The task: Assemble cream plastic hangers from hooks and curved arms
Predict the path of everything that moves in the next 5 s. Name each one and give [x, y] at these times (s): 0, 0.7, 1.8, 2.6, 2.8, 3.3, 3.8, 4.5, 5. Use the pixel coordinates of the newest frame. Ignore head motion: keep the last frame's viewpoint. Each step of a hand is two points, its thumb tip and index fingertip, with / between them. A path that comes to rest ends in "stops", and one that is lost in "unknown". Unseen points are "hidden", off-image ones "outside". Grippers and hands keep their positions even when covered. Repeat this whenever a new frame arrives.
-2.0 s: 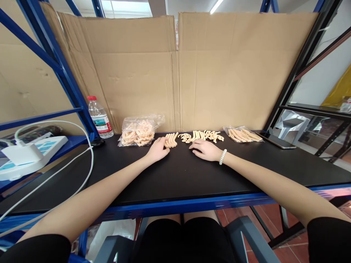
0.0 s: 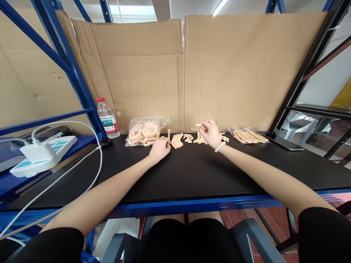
cream plastic hanger hook: [199, 126] [206, 139] [200, 145] [198, 145] [198, 145] [198, 145] [199, 144] [193, 140] [191, 139]
curved cream hanger arm: [169, 136] [175, 131] [178, 153] [180, 154] [180, 153] [179, 151] [179, 147] [176, 143] [175, 142]
left hand: [167, 145]/[170, 145] [169, 140]/[172, 136] [196, 158]/[190, 155] [198, 160]/[190, 158] [198, 160]/[190, 157] [197, 160]/[189, 157] [197, 156]/[189, 154] [192, 151]/[190, 149] [192, 150]/[188, 148]
right hand: [200, 127]/[199, 128] [205, 136]/[206, 138] [196, 153]/[196, 153] [195, 155]/[196, 156] [194, 155]/[196, 156] [193, 156]/[196, 155] [192, 153]/[195, 153] [202, 134]/[200, 136] [194, 140]/[194, 142]

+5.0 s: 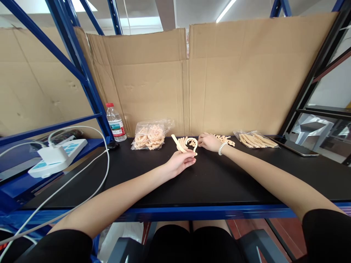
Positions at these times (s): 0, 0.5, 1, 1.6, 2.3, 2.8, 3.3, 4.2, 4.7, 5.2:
cream plastic hanger hook: [195, 143] [197, 143] [197, 144] [197, 145] [197, 147] [197, 145] [195, 141] [200, 146] [200, 147] [200, 153]
curved cream hanger arm: [179, 146] [180, 146] [181, 146] [181, 147] [180, 147] [179, 147] [178, 148] [188, 158] [188, 159] [188, 161]
curved cream hanger arm: [201, 140] [202, 139] [201, 138] [204, 141] [205, 144] [203, 141] [206, 140] [210, 158] [211, 160] [212, 161]
left hand: [197, 154]/[193, 152] [198, 155]/[194, 153] [199, 157]/[194, 154] [198, 160]/[195, 156] [199, 160]/[195, 156] [199, 157]/[194, 154] [197, 153]/[194, 152] [182, 159]/[182, 157] [182, 161]/[182, 161] [182, 161]/[184, 162]
right hand: [199, 144]/[199, 146] [202, 148]/[201, 148] [203, 151]/[203, 141] [201, 155]/[199, 152] [200, 157]/[199, 153] [199, 155]/[198, 151] [201, 150]/[201, 146] [218, 159]/[220, 155] [220, 162]/[222, 158] [221, 163]/[223, 160]

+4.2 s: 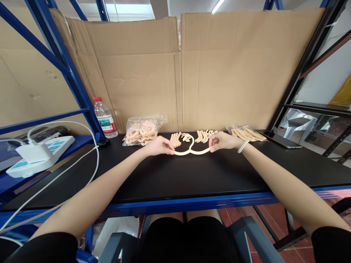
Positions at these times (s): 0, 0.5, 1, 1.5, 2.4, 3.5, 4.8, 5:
left hand: [175, 154]/[174, 152] [175, 156]/[175, 156] [175, 156]/[176, 157] [176, 153]/[177, 154] [172, 150]/[174, 149] [166, 142]/[169, 142] [168, 143]/[174, 145] [168, 144]/[174, 145]

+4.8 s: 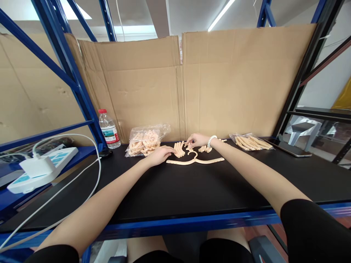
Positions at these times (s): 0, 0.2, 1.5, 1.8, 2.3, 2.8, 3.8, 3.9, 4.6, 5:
cream plastic hanger hook: [196, 153] [196, 153] [194, 152] [198, 150] [212, 151] [205, 155] stops
curved cream hanger arm: [176, 149] [176, 149] [183, 146] [190, 161] [182, 164] [181, 165] [183, 167] [184, 166] [182, 163] [181, 163]
left hand: [171, 154]/[178, 155] [171, 155]/[178, 155] [184, 154]/[185, 155] [195, 166]/[189, 164] [195, 169]/[187, 166] stops
right hand: [189, 148]/[186, 146] [188, 150]/[187, 147] [196, 158]/[194, 157] [197, 160]/[201, 153] [200, 163]/[201, 160] [200, 164]/[199, 164] [197, 168]/[199, 168] [197, 168]/[200, 168] [199, 169]/[200, 168] [196, 167]/[199, 166]

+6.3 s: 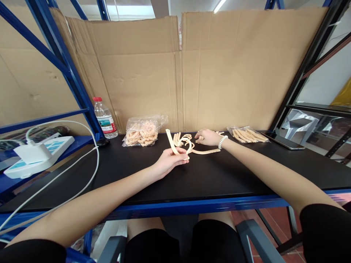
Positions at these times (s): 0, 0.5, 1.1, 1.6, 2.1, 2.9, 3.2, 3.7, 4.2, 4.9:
cream plastic hanger hook: [190, 143] [189, 144] [189, 144] [188, 143] [189, 143] [187, 150] [187, 153] [185, 152] [184, 149] [183, 138]
curved cream hanger arm: [199, 138] [198, 137] [201, 133] [194, 138] [189, 138] [194, 148] [193, 148] [194, 150] [187, 148] [200, 149]
left hand: [190, 157]/[186, 155] [189, 156]/[186, 154] [189, 156]/[186, 154] [189, 156]/[186, 154] [189, 157]/[186, 154] [191, 163]/[187, 160] [191, 165]/[187, 161] [189, 163]/[185, 160] [188, 160]/[183, 158] [175, 147]/[171, 147]
right hand: [198, 141]/[196, 141] [197, 142]/[195, 143] [200, 132]/[198, 134] [199, 138]/[198, 137] [197, 152]/[195, 140] [191, 163]/[190, 156] [192, 164]/[190, 156] [190, 163]/[190, 158] [184, 161]/[189, 159] [206, 147]/[206, 145]

